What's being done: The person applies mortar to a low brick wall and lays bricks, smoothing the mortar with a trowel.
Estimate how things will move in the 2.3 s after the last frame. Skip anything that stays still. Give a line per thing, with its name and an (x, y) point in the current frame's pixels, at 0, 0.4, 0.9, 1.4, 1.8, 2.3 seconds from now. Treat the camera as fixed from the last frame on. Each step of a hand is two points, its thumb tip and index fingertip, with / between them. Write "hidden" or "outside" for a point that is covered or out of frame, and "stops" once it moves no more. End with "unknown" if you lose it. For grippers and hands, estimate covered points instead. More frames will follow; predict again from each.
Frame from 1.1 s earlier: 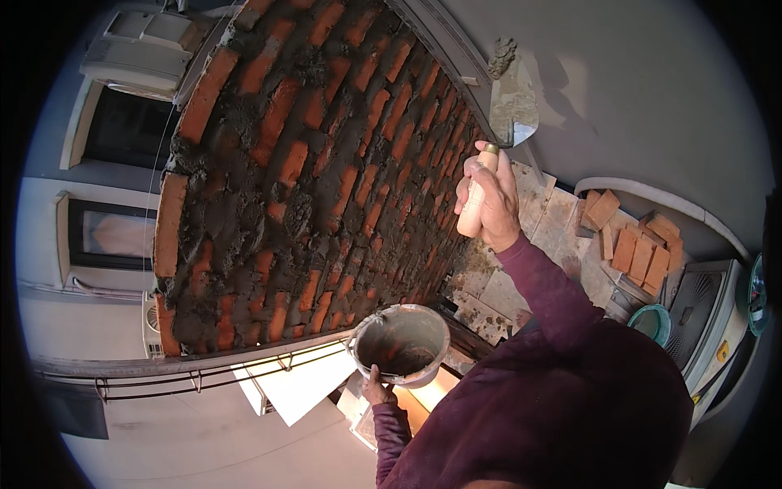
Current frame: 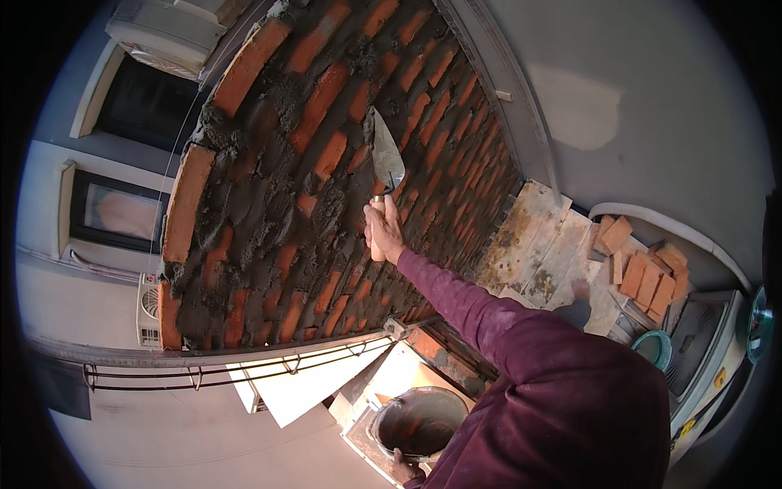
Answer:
wooden-handled steel trowel: (385, 181) (510, 154) (423, 159) (364, 145) (470, 155) (413, 164)
gray mortar bucket: (422, 423) (410, 414) (411, 409) (415, 404) (408, 398) (412, 392)
left hand: (392, 450)/(397, 453) (384, 443)/(389, 441) (383, 435)/(391, 437) (385, 429)/(392, 432) (383, 424)/(383, 426) (378, 408)/(381, 411)
right hand: (371, 204)/(373, 204) (466, 167)/(473, 162) (396, 185)/(407, 176) (347, 164)/(349, 173) (471, 170)/(455, 169) (411, 200)/(423, 184)

